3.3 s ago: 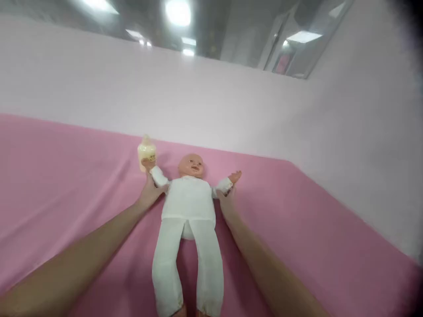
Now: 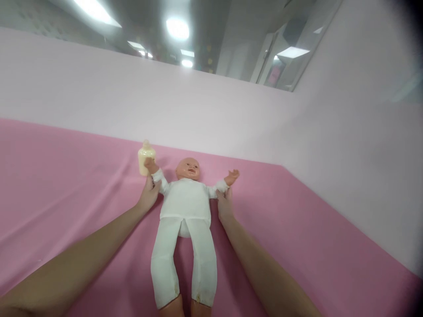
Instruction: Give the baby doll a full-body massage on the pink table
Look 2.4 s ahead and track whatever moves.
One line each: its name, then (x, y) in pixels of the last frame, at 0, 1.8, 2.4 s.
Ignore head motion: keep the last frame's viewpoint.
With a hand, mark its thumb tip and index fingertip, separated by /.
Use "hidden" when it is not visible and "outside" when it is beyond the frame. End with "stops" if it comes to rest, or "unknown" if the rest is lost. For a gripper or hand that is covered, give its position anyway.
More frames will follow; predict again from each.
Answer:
left hand: (160, 180)/(158, 170) (165, 180)/(151, 164) (175, 191)/(185, 183)
right hand: (217, 190)/(221, 178) (215, 188)/(230, 174) (201, 198)/(197, 182)

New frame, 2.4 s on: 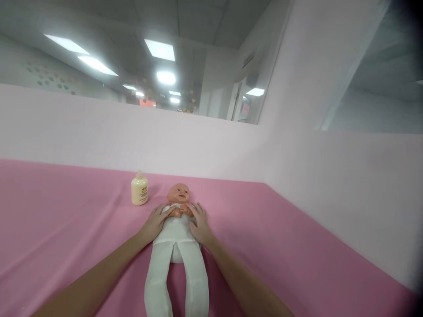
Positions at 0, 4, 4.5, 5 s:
right hand: (190, 220)/(186, 204) (176, 219)/(174, 212) (182, 220)/(177, 213) (185, 223)/(178, 215)

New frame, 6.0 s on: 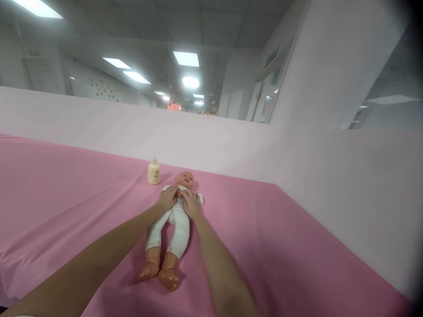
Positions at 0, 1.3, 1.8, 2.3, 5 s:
left hand: (175, 197)/(180, 190) (169, 183)/(168, 179) (165, 185)/(160, 182) (167, 185)/(161, 179) (167, 191)/(177, 185)
right hand: (184, 197)/(178, 191) (203, 191)/(217, 189) (210, 193)/(221, 194) (206, 192)/(220, 186) (199, 201)/(193, 191)

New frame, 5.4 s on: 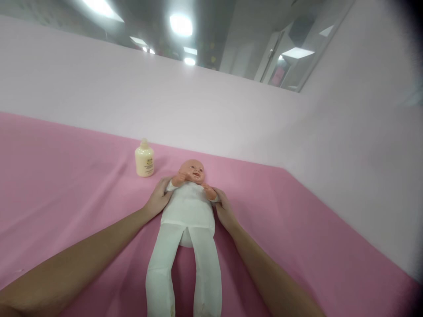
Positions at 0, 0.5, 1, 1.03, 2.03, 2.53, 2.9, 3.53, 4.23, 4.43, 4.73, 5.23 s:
left hand: (172, 188)/(176, 176) (163, 180)/(156, 175) (172, 184)/(163, 169) (171, 185)/(165, 169) (172, 184)/(168, 175) (159, 177)/(152, 173) (162, 180)/(159, 176) (171, 191)/(182, 181) (172, 192)/(182, 181) (175, 191)/(182, 181) stops
right hand: (216, 202)/(211, 188) (224, 193)/(236, 184) (222, 194)/(234, 179) (222, 194)/(232, 179) (216, 194)/(221, 181) unknown

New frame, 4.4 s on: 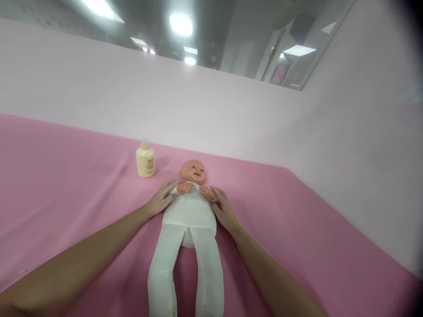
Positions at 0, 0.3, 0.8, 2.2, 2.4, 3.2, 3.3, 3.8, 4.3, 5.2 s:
left hand: (176, 192)/(183, 181) (177, 190)/(183, 180) (176, 189)/(182, 181) (166, 181)/(168, 173) (161, 178)/(158, 169) (165, 180)/(156, 164) (166, 181)/(160, 165) (169, 187)/(176, 174) (174, 190)/(183, 181) (175, 188)/(184, 181)

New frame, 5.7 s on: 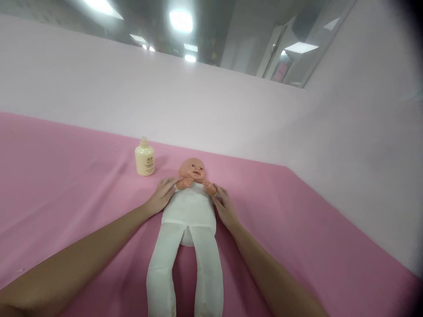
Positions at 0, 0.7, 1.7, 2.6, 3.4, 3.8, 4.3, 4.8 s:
left hand: (175, 186)/(182, 178) (155, 174)/(155, 169) (159, 175)/(163, 168) (176, 188)/(184, 179) (163, 177)/(165, 171) (152, 173)/(153, 171) (167, 180)/(161, 165) (187, 200)/(195, 182)
right hand: (214, 196)/(213, 183) (231, 189)/(234, 183) (229, 188)/(226, 180) (215, 196)/(212, 183) (229, 191)/(233, 181) unknown

